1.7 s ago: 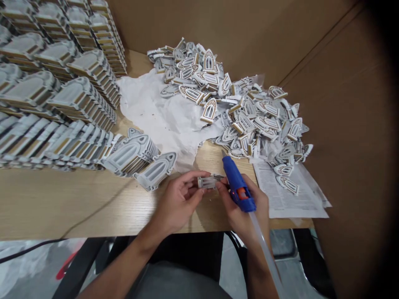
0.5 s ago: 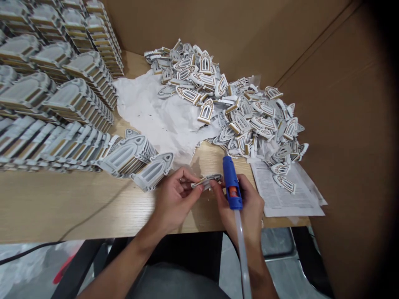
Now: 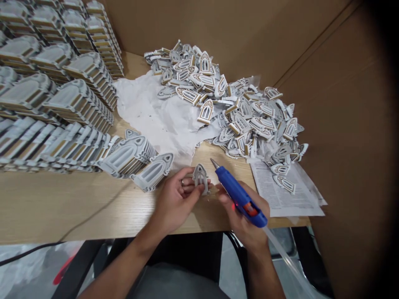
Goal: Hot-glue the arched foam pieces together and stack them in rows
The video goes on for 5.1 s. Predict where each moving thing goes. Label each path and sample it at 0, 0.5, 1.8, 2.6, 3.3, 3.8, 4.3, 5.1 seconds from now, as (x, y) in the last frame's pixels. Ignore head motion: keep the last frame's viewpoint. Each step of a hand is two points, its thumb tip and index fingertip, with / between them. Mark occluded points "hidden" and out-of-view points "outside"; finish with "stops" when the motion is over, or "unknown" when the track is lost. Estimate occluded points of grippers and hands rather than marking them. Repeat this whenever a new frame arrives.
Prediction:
blue hot glue gun: (240, 196) (228, 208) (227, 209) (267, 210) (245, 203) (236, 210) (231, 210) (230, 211)
white and gold arched foam piece: (201, 179) (200, 177) (201, 178) (204, 181) (195, 186) stops
left hand: (210, 187)/(202, 173) (210, 184)/(201, 173) (206, 187)/(203, 176) (209, 188)/(199, 178) (204, 181)/(202, 184) (205, 183)/(202, 190) stops
right hand: (217, 195)/(220, 187) (212, 210)/(222, 210) (213, 209)/(231, 218) (237, 200)/(244, 198) (223, 212)/(230, 205) (217, 220)/(226, 216) (212, 215)/(225, 219) (216, 214)/(228, 220)

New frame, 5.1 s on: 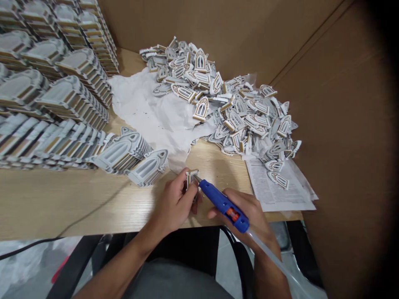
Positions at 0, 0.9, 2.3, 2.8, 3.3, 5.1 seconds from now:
blue hot glue gun: (224, 206) (238, 180) (260, 202) (254, 188) stops
white and gold arched foam piece: (192, 184) (199, 190) hidden (139, 160) (148, 162) (151, 163)
left hand: (198, 180)/(197, 188) (207, 192)/(205, 197) unknown
right hand: (210, 209)/(221, 214) (213, 182)/(219, 188) (225, 199)/(235, 203) (231, 188)/(232, 192) stops

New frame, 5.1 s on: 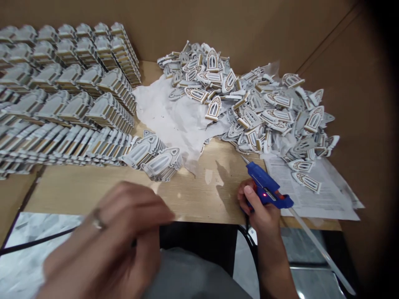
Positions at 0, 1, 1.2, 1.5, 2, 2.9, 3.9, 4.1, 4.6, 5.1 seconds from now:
white and gold arched foam piece: (162, 161) (162, 161) (162, 161) (162, 161) (162, 161) (162, 161) (155, 165) (156, 165) (155, 165) (161, 160)
left hand: (151, 217)/(172, 222) (176, 166)/(173, 136) (177, 165)/(177, 143) (177, 162)/(177, 143) (176, 169)/(172, 143) (153, 180)/(153, 181) (153, 173)/(158, 174) (153, 171)/(158, 171) (163, 186)/(156, 188) (166, 181)/(158, 189)

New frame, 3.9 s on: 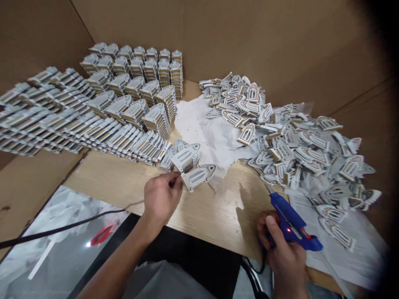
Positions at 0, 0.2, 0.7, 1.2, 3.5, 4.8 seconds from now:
blue hot glue gun: (293, 222) (293, 221) (293, 221) (292, 221) (282, 214) (294, 216)
white and gold arched foam piece: (198, 175) (198, 175) (198, 175) (200, 171) (200, 159) (200, 159)
left hand: (179, 178)/(181, 180) (179, 177)/(182, 178) (186, 194)/(179, 194) (188, 190)/(180, 196) (223, 228)/(227, 228) (247, 208)/(248, 213)
right hand: (266, 215)/(267, 218) (266, 214)/(265, 218) (267, 214)/(266, 218) (267, 214)/(266, 218) (258, 214)/(258, 218) (271, 211)/(266, 209)

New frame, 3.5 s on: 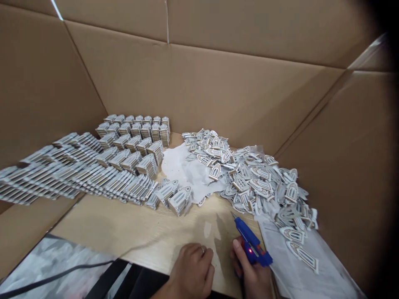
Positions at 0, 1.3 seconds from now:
left hand: (205, 266)/(209, 266) (221, 239)/(225, 244)
right hand: (233, 244)/(235, 250) (240, 239)/(239, 239)

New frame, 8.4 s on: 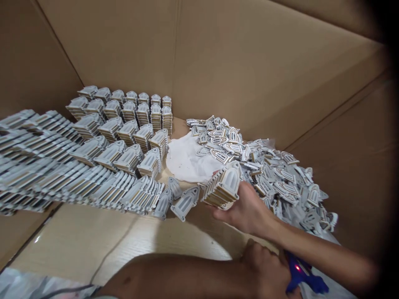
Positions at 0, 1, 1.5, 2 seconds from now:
blue hot glue gun: (302, 274) (296, 263) (294, 261) (292, 262)
left hand: outside/(281, 261) (301, 297)/(275, 272) (304, 298)/(277, 273) (302, 297)/(276, 266)
right hand: (213, 206)/(208, 179) (208, 180)/(206, 166) (208, 170)/(208, 157) (209, 161)/(212, 147)

